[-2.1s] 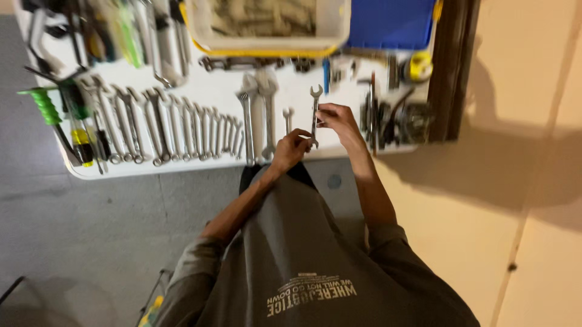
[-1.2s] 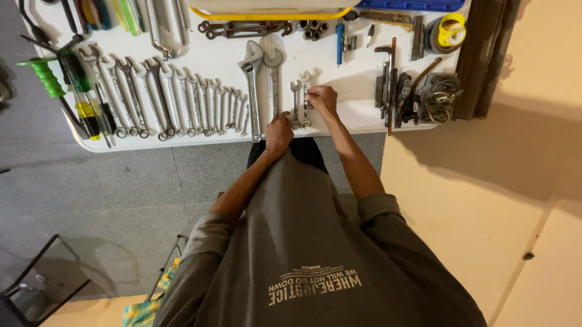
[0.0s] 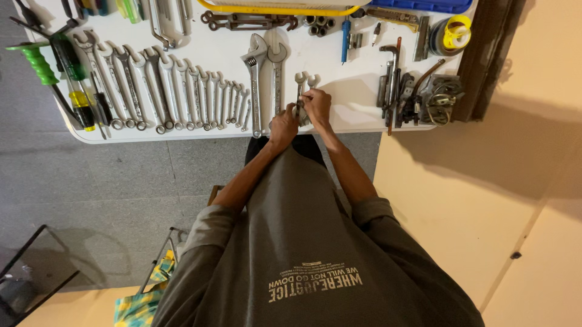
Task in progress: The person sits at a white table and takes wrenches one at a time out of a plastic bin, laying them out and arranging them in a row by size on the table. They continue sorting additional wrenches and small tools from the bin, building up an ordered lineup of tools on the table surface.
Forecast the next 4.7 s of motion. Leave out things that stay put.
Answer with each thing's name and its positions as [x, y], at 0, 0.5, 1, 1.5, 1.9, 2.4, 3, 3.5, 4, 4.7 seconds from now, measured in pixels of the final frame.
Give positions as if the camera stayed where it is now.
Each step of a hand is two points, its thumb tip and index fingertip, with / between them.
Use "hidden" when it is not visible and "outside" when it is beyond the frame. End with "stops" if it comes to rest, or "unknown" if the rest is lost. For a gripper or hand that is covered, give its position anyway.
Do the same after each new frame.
silver open-end wrench: hidden hidden hidden hidden hidden outside [347, 67] [324, 98] [321, 100] [322, 102]
left hand: [302, 114]/[297, 98] [302, 104]/[296, 99] [293, 94]/[288, 94] [240, 21]/[239, 17] [225, 30]/[226, 28] outside [343, 72]/[342, 65] [324, 112]/[339, 95] [325, 113]/[339, 103] [307, 65]/[321, 53]
right hand: [301, 96]/[302, 96] [305, 102]/[313, 97] [319, 70]/[321, 66] outside outside outside [349, 59]/[350, 54] [324, 93]/[326, 91] [322, 94]/[325, 95] outside

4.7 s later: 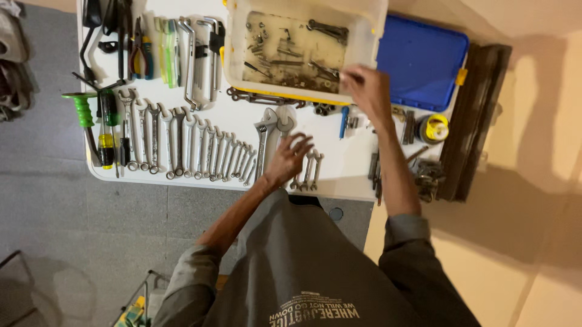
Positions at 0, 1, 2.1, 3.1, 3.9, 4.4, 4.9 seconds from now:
tiny silver open-end wrench: hidden hidden [340, 161] [326, 177] [334, 180] stops
left hand: [303, 150]/[315, 143] [264, 27]/[277, 16] [304, 147]/[317, 144] [332, 178]/[355, 170] [289, 149]/[302, 129] [253, 141]/[258, 126] [251, 124]/[257, 108]
right hand: [344, 78]/[345, 72] [319, 72]/[318, 71] [339, 164]/[343, 162] [325, 175]/[329, 176] [330, 59]/[330, 56] [321, 19]/[321, 28] [311, 36]/[313, 30]

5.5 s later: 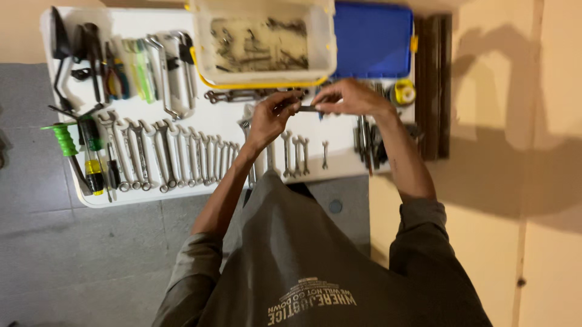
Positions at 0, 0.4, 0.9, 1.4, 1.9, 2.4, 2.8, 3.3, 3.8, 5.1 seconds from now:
dark open-end wrench: [307, 108] [319, 133] [312, 158] [309, 157] [305, 161] stops
dark open-end wrench: hidden hidden hidden hidden hidden hidden [275, 23] [281, 18] [288, 51] [312, 155]
left hand: [298, 104]/[299, 92] [312, 147]/[311, 133] [310, 165]/[312, 157] [308, 175]/[321, 162] [304, 164]/[314, 149] [260, 105]/[265, 87] [226, 73]/[228, 52] [221, 67]/[223, 49] [262, 63]/[257, 43] [311, 153]/[330, 145]
right hand: [320, 110]/[316, 106] [327, 126]/[325, 113] [314, 152]/[313, 150] [310, 150]/[312, 147] [318, 112]/[319, 109] [286, 22]/[285, 21] [286, 20]/[286, 20] [293, 19]/[292, 19] [305, 65]/[302, 59] [315, 163]/[316, 163]

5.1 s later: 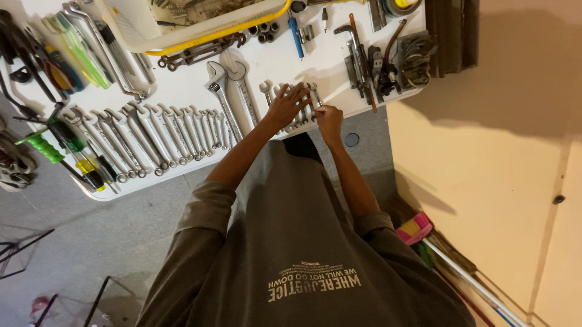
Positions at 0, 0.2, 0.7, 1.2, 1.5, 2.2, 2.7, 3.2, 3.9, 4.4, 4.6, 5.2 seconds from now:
dark open-end wrench: [310, 103] [313, 114] stops
dark open-end wrench: hidden hidden hidden outside outside outside outside [333, 80] [327, 110] [320, 113] [319, 112] [325, 116]
left hand: [300, 104]/[321, 91] [299, 105]/[318, 92] [290, 112]/[308, 86] [181, 57]/[180, 32] [176, 59]/[175, 37] [178, 58]/[178, 39] [200, 59]/[206, 40] [285, 90]/[302, 77] [310, 127]/[326, 110] [306, 117]/[316, 102] [293, 118]/[306, 105] [262, 95]/[270, 84]
right hand: [313, 111]/[315, 111] [317, 110]/[319, 110] [326, 76]/[326, 74] outside outside outside outside [337, 81]/[337, 74] [329, 109]/[330, 105] [321, 112]/[321, 108] [321, 111]/[321, 109] [332, 56]/[332, 50]

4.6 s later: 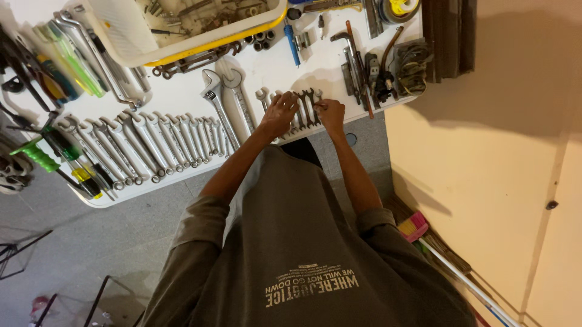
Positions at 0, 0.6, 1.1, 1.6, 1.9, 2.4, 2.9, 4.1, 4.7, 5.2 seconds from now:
tiny silver open-end wrench: hidden hidden hidden hidden hidden outside [333, 99] [341, 111] stops
left hand: [287, 113]/[301, 100] [256, 90]/[264, 79] [190, 93]/[188, 79] [169, 103]/[163, 88] [171, 107]/[164, 91] [207, 74]/[197, 52] [329, 105]/[333, 102] [279, 111]/[280, 109] [164, 65]/[158, 54] [157, 52]/[153, 44]
right hand: [316, 106]/[316, 104] [327, 50]/[327, 44] outside outside outside outside [334, 92]/[334, 84] [343, 90]/[346, 91] outside outside

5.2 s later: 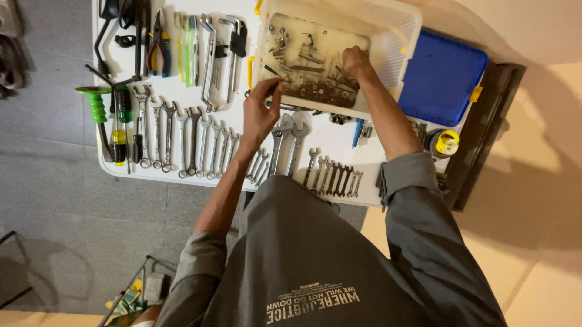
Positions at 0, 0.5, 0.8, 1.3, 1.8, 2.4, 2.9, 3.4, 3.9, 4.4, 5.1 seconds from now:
thin dark metal rod: hidden [344, 61] [354, 65] [341, 143] [328, 130] [336, 135] [336, 135] [336, 135] [336, 135] [336, 135] hidden
left hand: [280, 86]/[279, 78] [284, 89]/[284, 81] [289, 91]/[289, 83] [336, 145]/[341, 138] [328, 131]/[331, 130] [329, 132]/[336, 129] [312, 67]/[313, 63] [309, 68]/[310, 64] [308, 66]/[309, 62] [310, 65]/[311, 63] [334, 143]/[344, 140]
right hand: [346, 68]/[348, 66] [344, 73]/[349, 67] [358, 75]/[358, 67] [345, 150]/[343, 145] [334, 135]/[332, 131] [360, 136]/[355, 135] [348, 67]/[343, 66] [346, 84]/[344, 80] [342, 81]/[343, 80] [345, 89]/[342, 82] [352, 149]/[350, 141]

